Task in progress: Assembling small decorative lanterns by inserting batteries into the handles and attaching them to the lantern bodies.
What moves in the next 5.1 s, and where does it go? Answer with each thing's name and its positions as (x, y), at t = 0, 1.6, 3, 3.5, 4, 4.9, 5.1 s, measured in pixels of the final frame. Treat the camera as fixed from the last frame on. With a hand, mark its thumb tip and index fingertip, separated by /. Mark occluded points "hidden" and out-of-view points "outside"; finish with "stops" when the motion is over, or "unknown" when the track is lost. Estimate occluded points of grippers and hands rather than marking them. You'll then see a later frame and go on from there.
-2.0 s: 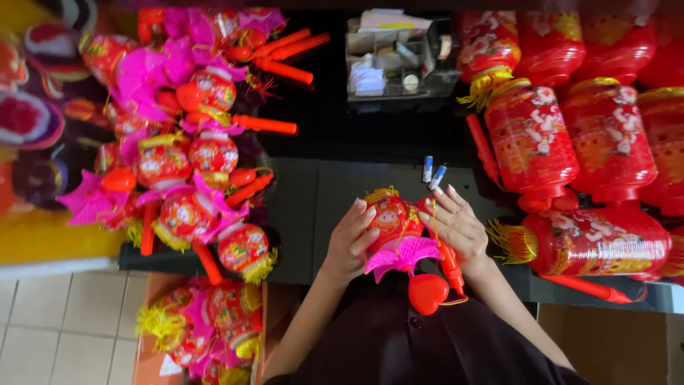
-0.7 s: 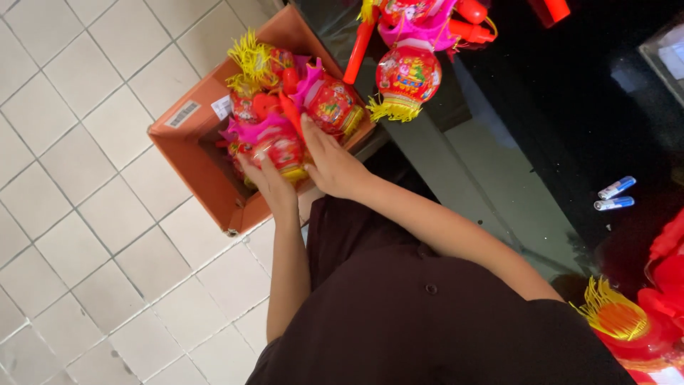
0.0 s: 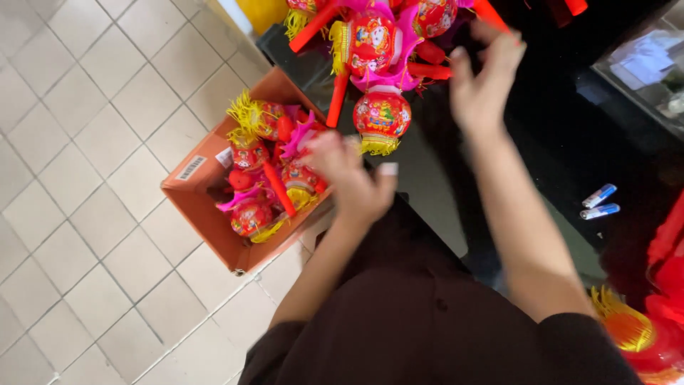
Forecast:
small red lantern with pink roof: hidden (670, 12) (612, 178) (624, 183) (616, 194) (589, 202) (591, 188)
red plastic handle tube: hidden hidden (666, 218) (683, 227) (681, 251) (650, 255) (641, 219)
left hand: (389, 168)/(350, 138) (599, 94)/outside (548, 186)/(559, 105) (555, 172)/(566, 169) (521, 166)/(532, 163) (537, 174)/(548, 162) (529, 219)/(568, 141)
right hand: (460, 54)/(472, 30) outside (579, 201)/(637, 198) (599, 200)/(658, 206) (593, 213)/(656, 195) (570, 230)/(620, 199) (564, 213)/(614, 193)

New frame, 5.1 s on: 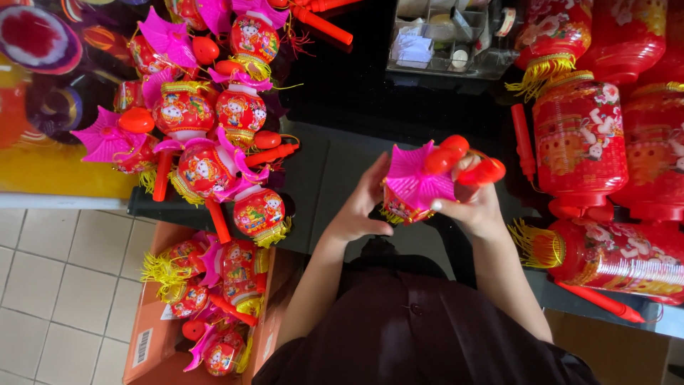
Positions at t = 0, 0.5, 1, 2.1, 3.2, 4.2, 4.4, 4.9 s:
small red lantern with pink roof: (413, 190) (396, 189) (375, 180) (381, 189) (383, 178) (377, 169) (378, 170) (380, 201)
red plastic handle tube: (481, 173) (477, 159) (457, 153) (405, 206) (401, 203) hidden hidden hidden
left hand: (396, 234)/(387, 152) (399, 225)/(392, 170) (368, 205)/(370, 174) (361, 199)/(379, 174) (368, 193)/(376, 165) (389, 203)/(364, 150) (382, 203)/(363, 155) (368, 196)/(366, 162)
right hand: (421, 210)/(444, 172) (451, 200)/(456, 177) (429, 175)/(436, 178) (418, 186)/(415, 193) (414, 194)/(410, 202) (403, 200)/(400, 211) (405, 211)/(399, 214) (440, 158)/(435, 153)

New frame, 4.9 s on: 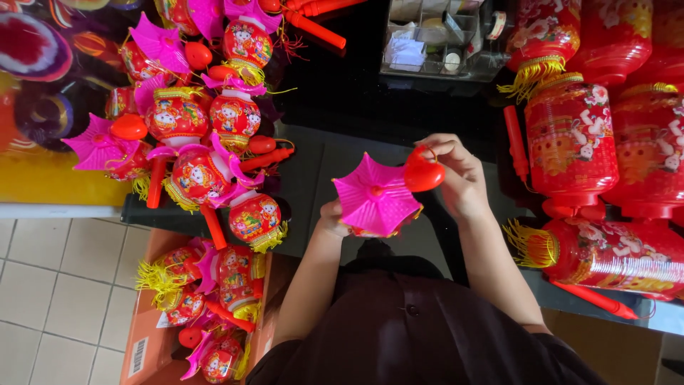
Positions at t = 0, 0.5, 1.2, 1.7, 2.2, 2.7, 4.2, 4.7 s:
small red lantern with pink roof: (376, 203) (376, 206) (397, 198) (423, 164) (424, 171) (424, 168) (432, 176) (426, 180)
red plastic handle tube: hidden hidden (436, 227) (428, 212) (438, 225) (436, 226) (457, 233) (447, 233)
left hand: (365, 199)/(362, 165) (357, 186)/(370, 172) (363, 171)/(395, 193) (397, 198)/(398, 215) (386, 237)/(404, 213) (382, 212)/(414, 215) (407, 222)/(410, 240) (396, 234)/(405, 221)
right hand: (435, 160)/(430, 156) (409, 201)/(403, 194) (418, 209)/(404, 163) (438, 170)/(419, 146) (449, 168)/(416, 147) (442, 169)/(419, 146) (443, 179)/(447, 167) (433, 185)/(431, 170)

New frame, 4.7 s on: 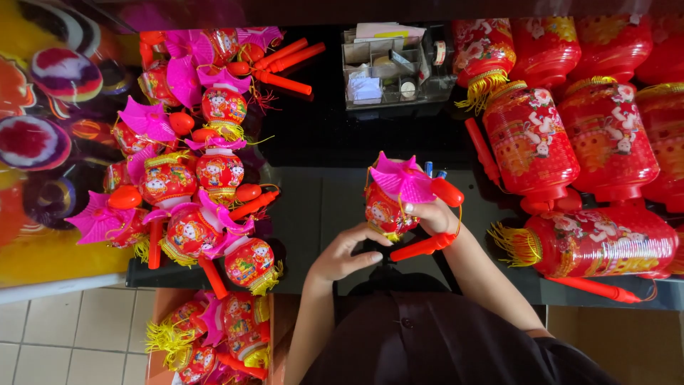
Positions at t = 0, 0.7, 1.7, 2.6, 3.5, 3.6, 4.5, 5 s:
small red lantern with pink roof: (393, 202) (396, 198) (398, 198) (385, 208) (353, 199) (340, 191) (349, 197) (348, 197)
red plastic handle tube: (415, 249) (427, 245) (428, 244) (413, 252) (415, 230) (392, 219) (427, 198) (425, 197)
left hand: (380, 257)/(387, 243) (360, 238)/(358, 227) (367, 251)/(375, 227) (381, 240)/(380, 259) (378, 218)/(349, 177) (363, 208)/(334, 177) (365, 211)/(347, 196) (362, 212)/(345, 195)
right hand: (393, 207)/(390, 194) (399, 189)/(381, 172) (401, 196)/(386, 172) (381, 211)/(375, 192) (410, 189)/(386, 173) (422, 193)/(380, 181) (440, 183)/(410, 186) (435, 187)/(412, 194)

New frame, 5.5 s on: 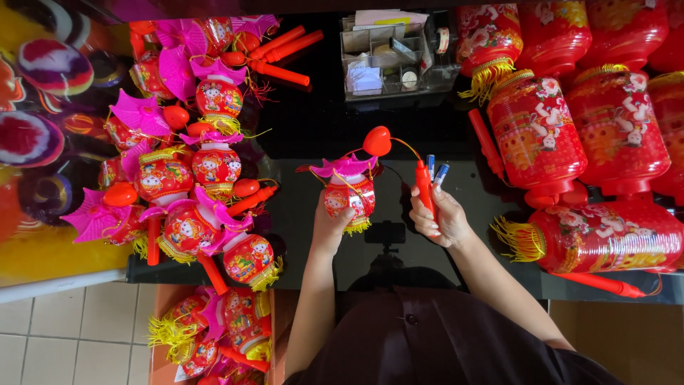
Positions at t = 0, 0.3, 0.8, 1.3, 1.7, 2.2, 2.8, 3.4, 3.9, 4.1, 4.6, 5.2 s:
red plastic handle tube: (425, 194) (423, 195) (421, 195) (423, 195) (421, 195) (424, 193) (424, 193) (414, 201) (429, 196) (425, 201) (415, 192) (418, 195)
left hand: (362, 208)/(346, 191) (362, 208)/(346, 191) (361, 208)/(346, 191) (362, 209)/(346, 192) (362, 209)/(346, 191) (363, 209)/(346, 191) (362, 209)/(346, 193) (359, 210)/(304, 192) (411, 189)/(407, 171) (415, 192)/(423, 170) (396, 183)/(408, 165) (385, 176)/(393, 167)
right hand: (436, 186)/(412, 192) (433, 187)/(408, 190) (428, 190)/(405, 190) (431, 188)/(410, 192) (428, 190)/(404, 187) (430, 185)/(408, 185) (431, 185)/(410, 187) (414, 200)/(397, 178) (440, 190)/(418, 180) (437, 194)/(418, 200) (424, 205)/(416, 200) (427, 203)/(425, 205)

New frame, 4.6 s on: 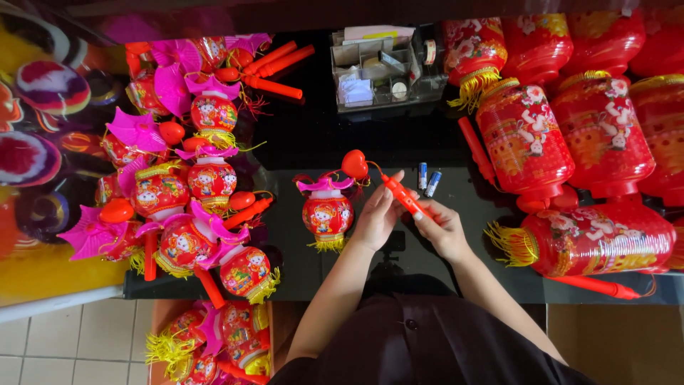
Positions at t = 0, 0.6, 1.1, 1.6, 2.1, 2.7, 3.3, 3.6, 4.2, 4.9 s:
red plastic handle tube: (407, 201) (411, 204) (412, 202) (414, 199) (412, 199) (413, 202) (402, 199) (408, 184) (380, 190) (390, 198)
blue and white battery: (422, 175) (422, 175) (422, 175) (422, 175) (422, 175) (422, 175) (422, 175) (422, 175) (415, 177) (406, 179)
blue and white battery: (433, 183) (433, 183) (433, 183) (433, 183) (433, 183) (433, 183) (433, 183) (433, 183) (426, 172) (416, 157)
left hand: (388, 192)/(400, 175) (378, 186)/(385, 177) (379, 184)/(386, 178) (380, 182)/(385, 178) (379, 182)/(384, 178) (378, 181)/(384, 178) (369, 179)/(376, 179) (380, 186)/(378, 185) (372, 185)/(372, 189) (382, 190)/(383, 193)
right hand: (416, 213)/(408, 209) (419, 212)/(417, 213) (427, 210)/(424, 221) (428, 205)/(422, 197) (418, 208)/(419, 195) (421, 207)/(422, 195) (417, 210)/(417, 201) (425, 204)/(425, 189) (410, 184)/(417, 167) (415, 165)/(422, 142)

